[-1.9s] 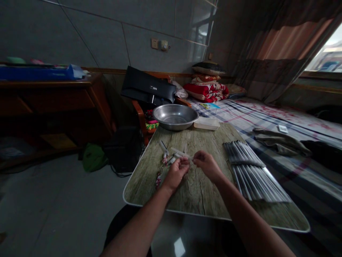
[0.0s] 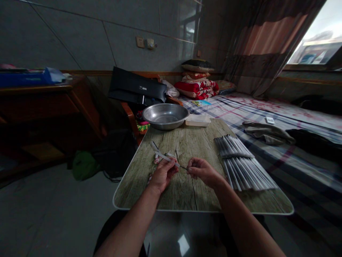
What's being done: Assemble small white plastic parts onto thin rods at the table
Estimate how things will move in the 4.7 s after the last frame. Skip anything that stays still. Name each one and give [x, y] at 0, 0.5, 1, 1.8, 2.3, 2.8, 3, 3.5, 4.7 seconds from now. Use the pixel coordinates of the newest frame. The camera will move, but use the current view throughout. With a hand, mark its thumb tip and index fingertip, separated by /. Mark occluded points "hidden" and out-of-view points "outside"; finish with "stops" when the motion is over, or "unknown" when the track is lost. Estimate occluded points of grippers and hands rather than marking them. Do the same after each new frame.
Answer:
white pen barrel: [166, 158] [175, 167] [148, 154] [146, 156] [163, 159] [166, 160] stops
small black end plug: hidden hidden hidden [167, 163] [184, 157] [181, 160] [181, 161] [180, 161] [183, 162]
left hand: [175, 161]/[174, 161] [180, 169]/[179, 168] [147, 152]/[150, 153] [149, 154]/[151, 154] [169, 158]/[169, 157] [173, 159]/[172, 158] [174, 159]/[172, 158] [174, 160]/[173, 159] [177, 162]/[176, 160]
right hand: [188, 170]/[190, 168] [185, 170]/[187, 169] [182, 169]/[184, 171] [171, 167]/[167, 167] [184, 159]/[183, 157] [181, 162]/[181, 160] [181, 163]/[181, 160] [181, 163]/[180, 163] [184, 159]/[184, 169]

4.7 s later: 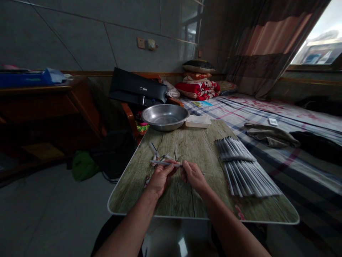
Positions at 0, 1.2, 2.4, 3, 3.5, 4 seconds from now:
white pen barrel: [165, 163] [166, 164] [175, 168] [161, 166] [129, 163] [141, 166]
small black end plug: [182, 166] [182, 166] [187, 179] [168, 176] [136, 176] hidden
left hand: [175, 165]/[174, 163] [176, 165]/[175, 164] [185, 175]/[186, 172] [159, 160]/[161, 163] [127, 156]/[134, 158] [144, 159]/[147, 158]
right hand: [182, 162]/[182, 173] [180, 165]/[182, 172] [190, 185]/[185, 184] [187, 181]/[185, 184] [160, 182]/[156, 182] [168, 165]/[164, 164]

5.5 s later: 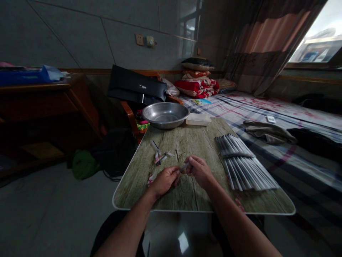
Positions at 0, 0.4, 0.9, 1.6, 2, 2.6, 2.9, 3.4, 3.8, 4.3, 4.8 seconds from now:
white pen barrel: [181, 170] [186, 169] [188, 168] [186, 170] [196, 172] [256, 167] [256, 168] hidden hidden hidden hidden
left hand: [182, 171]/[185, 175] [187, 171]/[192, 173] [188, 170]/[193, 166] [189, 173]/[189, 175] [187, 173]/[188, 166] [172, 162]/[174, 159] [168, 160]/[169, 158] [145, 153]/[146, 150] [147, 151]/[147, 149] [150, 156]/[151, 152] [157, 145]/[159, 147]
right hand: [189, 158]/[186, 163] [193, 157]/[178, 168] [195, 157]/[185, 171] [191, 164]/[188, 169] [212, 178]/[207, 179] [261, 176]/[258, 176] [256, 175]/[257, 176] [202, 169]/[201, 169] [179, 171]/[177, 169] [178, 170]/[175, 164] [178, 171]/[174, 165]

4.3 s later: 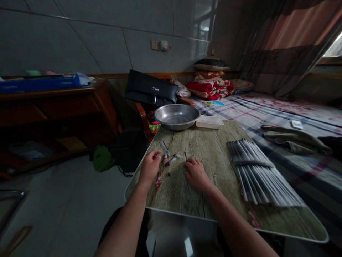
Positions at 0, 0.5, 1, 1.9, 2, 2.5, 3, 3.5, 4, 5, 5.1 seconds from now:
white pen barrel: [164, 147] [167, 146] [165, 145] [162, 162] [164, 162] [175, 163] [185, 163] [187, 165] [191, 175] [159, 162] [160, 163]
thin pen refill: hidden hidden hidden hidden hidden [188, 165] [200, 153] [197, 157] [196, 160] hidden hidden
left hand: [160, 156]/[161, 152] [167, 146]/[169, 147] [165, 149]/[164, 143] [164, 167]/[162, 169] [164, 168]/[162, 170] [183, 170]/[180, 170] [187, 164]/[190, 160] [189, 166]/[192, 164] [196, 169]/[199, 170] [159, 151]/[157, 144] [161, 153]/[159, 144]
right hand: [186, 173]/[183, 167] [187, 174]/[183, 167] [187, 174]/[183, 167] [187, 176]/[183, 168] [187, 175]/[183, 168] [193, 159]/[191, 161] [212, 148]/[210, 151] [205, 151]/[204, 153] [199, 156]/[202, 146] [177, 182]/[166, 173] [174, 182]/[166, 177]

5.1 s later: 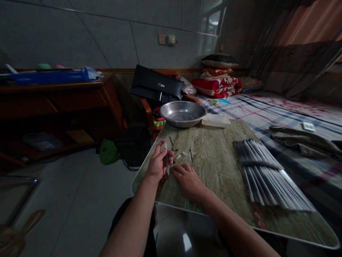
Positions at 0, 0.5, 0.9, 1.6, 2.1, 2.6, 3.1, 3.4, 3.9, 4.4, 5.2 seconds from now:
white pen barrel: [167, 158] [176, 167] [189, 171] [192, 168] [196, 171] [198, 173] [197, 172] [196, 171] [198, 171] [198, 171] [173, 168]
small black end plug: [173, 170] [186, 170] [197, 158] [198, 164] [201, 167] [200, 170] [201, 168] [199, 168] [200, 168] [200, 167] [173, 151]
left hand: [168, 149]/[165, 140] [181, 156]/[183, 149] [194, 165]/[198, 164] [196, 169]/[200, 168] [201, 173]/[204, 174] [201, 174]/[203, 178] [199, 173]/[202, 177] [198, 172]/[200, 177] [199, 172]/[201, 178] [199, 173]/[200, 178] [174, 153]/[176, 155]
right hand: [180, 179]/[171, 172] [189, 174]/[185, 172] [202, 158]/[200, 155] [199, 163]/[197, 161] [201, 160]/[203, 173] [200, 167]/[202, 170] [200, 163]/[205, 172] [200, 166]/[202, 170] [201, 164]/[202, 168] [201, 161]/[204, 172] [191, 165]/[190, 155]

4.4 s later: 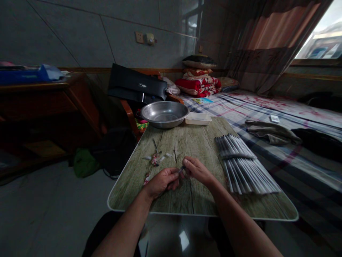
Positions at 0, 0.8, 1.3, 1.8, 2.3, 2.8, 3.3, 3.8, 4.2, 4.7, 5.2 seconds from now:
white pen barrel: [180, 171] [153, 172] [148, 159] [155, 158] [159, 159] [161, 162] [174, 164] [179, 168] [178, 168] [177, 166] [198, 172]
small black end plug: [183, 167] [152, 154] [136, 149] [140, 159] hidden hidden hidden hidden hidden hidden [186, 167]
translucent pen cap: [168, 155] [168, 155] [167, 155] [178, 159] [183, 160] [181, 165] [187, 172] [190, 176] [190, 177] [188, 176] [214, 179]
left hand: [181, 174]/[183, 178] [154, 157]/[156, 159] [142, 151]/[144, 152] [158, 157]/[156, 155] [164, 159]/[166, 157] [168, 161]/[170, 161] [174, 161]/[175, 163] [178, 161]/[180, 166] [179, 162]/[181, 168] [178, 162]/[179, 167] [181, 165]/[185, 168]
right hand: [183, 161]/[186, 171] [175, 166]/[173, 156] [171, 160]/[167, 151] [183, 167]/[179, 164] [189, 159]/[192, 159] [186, 166]/[187, 164] [188, 162]/[184, 165] [191, 162]/[184, 167] [190, 163]/[185, 171] [185, 166]/[183, 170] [214, 181]/[211, 182]

